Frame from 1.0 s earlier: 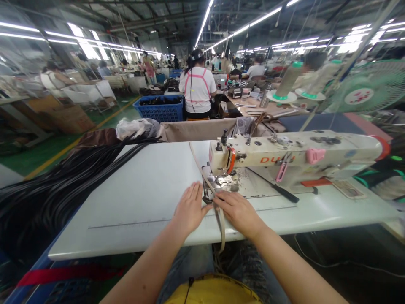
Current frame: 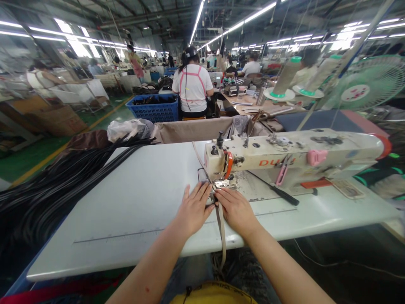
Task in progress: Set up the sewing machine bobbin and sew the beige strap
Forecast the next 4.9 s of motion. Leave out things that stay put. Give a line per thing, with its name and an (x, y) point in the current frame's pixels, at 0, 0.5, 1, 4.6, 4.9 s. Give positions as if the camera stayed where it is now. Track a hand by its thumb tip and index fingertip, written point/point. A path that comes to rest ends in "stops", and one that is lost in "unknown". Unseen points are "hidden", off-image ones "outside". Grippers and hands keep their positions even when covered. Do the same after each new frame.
beige strap: (215, 196) (215, 196) (215, 196) (189, 185) (189, 213)
right hand: (219, 201)/(214, 194) (221, 205)/(213, 199) (220, 203)/(213, 196) (220, 214)/(215, 203) (221, 213)/(215, 202)

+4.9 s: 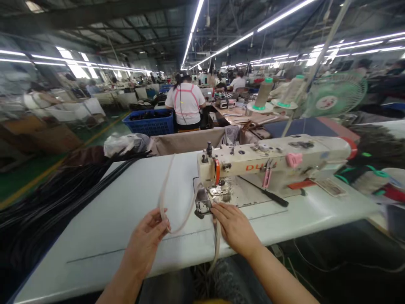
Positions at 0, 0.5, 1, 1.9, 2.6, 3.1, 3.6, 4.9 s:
beige strap: (185, 221) (181, 240) (168, 258) (168, 264) (167, 269) (158, 286) (158, 290) (155, 300)
pink thread snips: (267, 176) (267, 176) (268, 168) (222, 218) (210, 228) (184, 252) (184, 253) (179, 255)
left hand: (169, 218)/(166, 210) (173, 247)/(174, 233) (173, 256)/(175, 242) (176, 266)/(176, 249) (175, 267)/(175, 249) (176, 269)/(177, 244) (177, 270)/(178, 254) (175, 271)/(181, 259)
right hand: (216, 219)/(210, 209) (222, 216)/(211, 210) (262, 175)/(262, 176) (221, 220)/(223, 227) (207, 232)/(211, 233) (189, 253)/(196, 263) (185, 255)/(192, 264) (184, 258)/(192, 268)

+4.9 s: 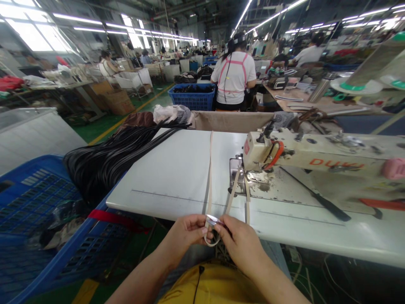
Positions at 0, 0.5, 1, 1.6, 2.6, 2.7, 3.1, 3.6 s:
beige strap: (209, 242) (212, 245) (203, 215) (276, 196) (276, 196) (276, 196) (276, 196) (250, 202)
pink thread snips: (214, 220) (229, 212) (243, 215) (278, 212) (331, 180) stops
left hand: (212, 229)/(215, 223) (212, 236)/(211, 224) (189, 205)/(182, 209) (229, 208)/(232, 188) (189, 178)/(189, 169) (174, 171)/(170, 164) (196, 179)/(200, 177) (223, 190)/(231, 183)
right hand: (217, 223)/(222, 234) (231, 215)/(233, 223) (241, 216)/(244, 225) (281, 217)/(274, 219) (341, 148)/(344, 131) (334, 142)/(332, 133) (342, 173)/(334, 170) (241, 248)/(238, 245)

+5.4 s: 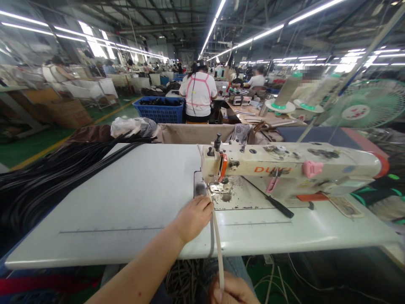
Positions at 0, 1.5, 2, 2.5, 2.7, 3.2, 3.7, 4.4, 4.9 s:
beige strap: (213, 211) (216, 219) (219, 218) (219, 217) (217, 218) (210, 211) (201, 192) (199, 195) (196, 195)
left hand: (211, 212)/(214, 206) (210, 211)/(214, 206) (209, 212)/(215, 206) (210, 211)/(214, 206) (210, 210)/(214, 206) (211, 213)/(212, 208) (212, 210)/(213, 202) (203, 203)/(205, 201) (203, 204)/(205, 201)

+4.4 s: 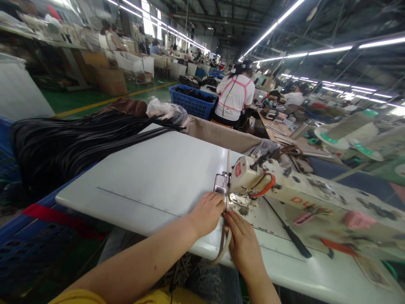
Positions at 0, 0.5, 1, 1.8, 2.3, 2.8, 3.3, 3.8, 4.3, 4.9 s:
beige strap: (227, 203) (226, 202) (226, 204) (226, 200) (225, 201) (228, 196) (230, 205) (214, 206) (214, 216) (215, 217)
left hand: (221, 209)/(224, 208) (221, 210)/(223, 208) (220, 208)/(222, 207) (214, 187)/(219, 179) (227, 177)/(228, 169) (225, 169)/(222, 170) (217, 170)/(210, 169) (208, 218)/(204, 211) (208, 238)/(207, 214) (210, 242)/(208, 208)

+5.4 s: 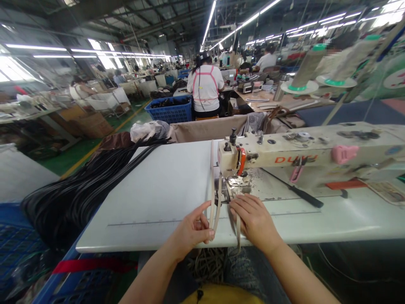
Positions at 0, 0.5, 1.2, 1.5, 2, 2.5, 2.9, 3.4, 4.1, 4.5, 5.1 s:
beige strap: (219, 204) (219, 205) (213, 206) (216, 204) (207, 197) (202, 186) (198, 179) (193, 178) (193, 176) (193, 171) (191, 168)
left hand: (217, 232)/(211, 203) (216, 233)/(210, 205) (201, 221)/(196, 208) (200, 226)/(199, 216) (204, 234)/(204, 213) (205, 233)/(203, 209) (206, 236)/(200, 210) (209, 241)/(204, 211) (209, 239)/(204, 212) (210, 239)/(203, 211) (194, 219)/(194, 211)

